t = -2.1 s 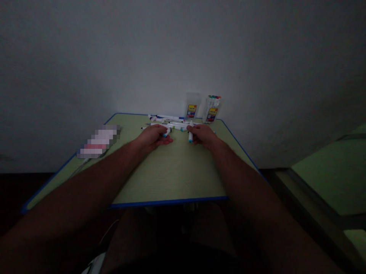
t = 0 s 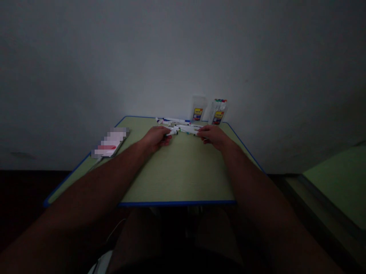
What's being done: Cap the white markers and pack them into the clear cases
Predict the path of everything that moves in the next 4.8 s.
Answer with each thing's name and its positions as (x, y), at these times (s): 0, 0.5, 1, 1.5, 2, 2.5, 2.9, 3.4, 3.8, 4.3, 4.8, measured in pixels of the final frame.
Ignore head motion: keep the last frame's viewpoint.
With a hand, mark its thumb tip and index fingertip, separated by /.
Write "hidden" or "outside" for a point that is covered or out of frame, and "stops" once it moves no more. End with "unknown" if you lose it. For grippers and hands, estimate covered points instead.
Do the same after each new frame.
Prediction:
white marker with light blue end: (193, 132) (191, 134) (190, 136) (187, 137) (186, 137) (188, 134) (187, 135) (185, 133) stops
left hand: (171, 132)/(172, 131) (172, 132)/(172, 132) (175, 133)/(174, 134) (176, 134)/(176, 135) (177, 134)/(176, 135) (180, 136)/(180, 131) (180, 137)/(178, 132) (175, 136)/(175, 135) (173, 137)/(174, 135) (172, 134)/(173, 132) (174, 134)/(174, 131)
right hand: (196, 135)/(198, 133) (195, 137)/(197, 136) (194, 138)/(195, 138) (193, 139)/(194, 138) (193, 139)/(193, 138) (192, 137)/(194, 136) (191, 138)/(194, 137) (190, 138)/(190, 132) (189, 138)/(188, 130) (196, 129)/(195, 128) (198, 130)/(197, 128)

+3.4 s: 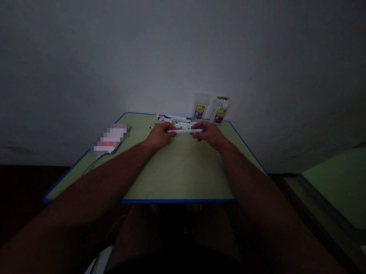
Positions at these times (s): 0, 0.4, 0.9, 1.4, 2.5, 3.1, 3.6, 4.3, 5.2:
right hand: (192, 136)/(192, 129) (191, 136)/(189, 128) (197, 127)/(197, 126) (200, 128)/(199, 126) (200, 128)/(202, 128) (201, 129)/(203, 128) (199, 129)/(203, 129) (195, 130)/(196, 126) (202, 122)/(202, 120)

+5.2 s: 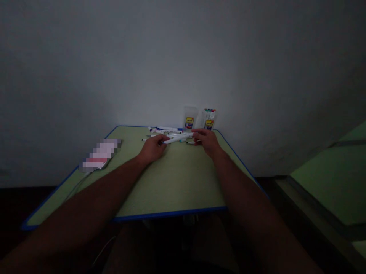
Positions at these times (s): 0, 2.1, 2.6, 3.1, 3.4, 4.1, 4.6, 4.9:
white marker with light blue end: (178, 139) (216, 112) (213, 119) (213, 120) (213, 120) hidden hidden hidden
left hand: (165, 145)/(169, 140) (177, 161)/(180, 151) (177, 161)/(180, 151) (177, 161)/(179, 151) (177, 161)/(179, 151) (177, 160)/(179, 151) (175, 157)/(176, 151) (174, 155)/(175, 151)
right hand: (192, 133)/(192, 131) (219, 103)/(219, 102) (216, 109)/(216, 109) (214, 112)/(216, 111) (213, 112)/(216, 110) (208, 118)/(207, 118) (205, 136)/(203, 134) (201, 142)/(199, 137)

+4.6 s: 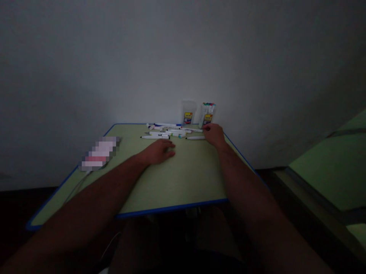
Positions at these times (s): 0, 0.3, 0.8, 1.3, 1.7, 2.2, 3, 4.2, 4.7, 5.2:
white marker with light blue end: (197, 139) (197, 139) (196, 139) (197, 139) (194, 134) (196, 132) (197, 132) (191, 144) stops
white marker cap with light blue tip: (182, 135) (182, 135) (182, 135) (182, 135) (182, 135) (182, 135) hidden (161, 145) stops
left hand: (175, 152)/(176, 147) (174, 151)/(174, 147) (173, 150)/(174, 147) (173, 150)/(174, 147) (173, 150)/(174, 147) (176, 148)/(176, 142) (183, 145)/(186, 142) (166, 142)/(164, 140) stops
right hand: (205, 130)/(202, 129) (200, 136)/(198, 132) (200, 140)/(197, 137) (198, 140)/(197, 139) (195, 138)/(194, 136) (196, 135)/(195, 134) (196, 134)/(195, 134) (186, 137)/(189, 136) stops

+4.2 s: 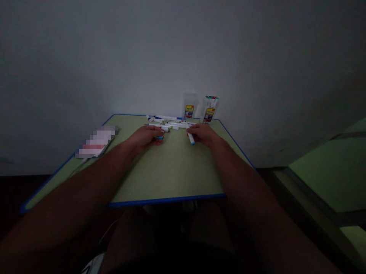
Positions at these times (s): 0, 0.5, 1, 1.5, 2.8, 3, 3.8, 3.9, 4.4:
white marker with light blue end: (190, 137) (191, 137) (191, 137) (190, 136) (184, 141) (183, 141) stops
white marker cap with light blue tip: (160, 138) (161, 139) (160, 138) (159, 134) (165, 137) (165, 137) (167, 138) stops
left hand: (165, 134)/(163, 132) (164, 134)/(163, 133) (165, 135)/(163, 132) (162, 133)/(160, 132) (166, 136)/(167, 135) stops
right hand: (186, 131)/(189, 130) (187, 130)/(189, 129) (186, 131)/(188, 130) (186, 133)/(186, 133) (183, 141)/(182, 139) (183, 141)/(182, 139) (182, 141)/(180, 139) stops

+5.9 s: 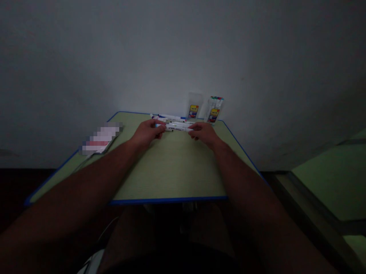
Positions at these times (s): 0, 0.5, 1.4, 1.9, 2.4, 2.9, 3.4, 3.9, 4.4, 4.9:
white marker cap with light blue tip: (160, 126) (166, 127) (161, 127) (162, 129) (163, 130) (164, 131) (164, 131) (164, 131) (165, 132) (168, 134)
left hand: (166, 128)/(165, 126) (171, 133)/(171, 127) (164, 129)/(165, 126) (166, 132)/(167, 128) (166, 133)/(165, 130) (168, 134)/(166, 131) (167, 134)/(166, 131) (167, 133)/(166, 131) (165, 135)/(168, 131) (167, 138)/(170, 133)
right hand: (188, 133)/(188, 130) (189, 137)/(188, 133) (190, 130)/(190, 127) (190, 131)/(190, 128) (189, 132)/(191, 130) (189, 132)/(192, 130) (190, 133)/(191, 130) (189, 132)/(190, 129) (192, 128)/(194, 127) (193, 124)/(196, 123)

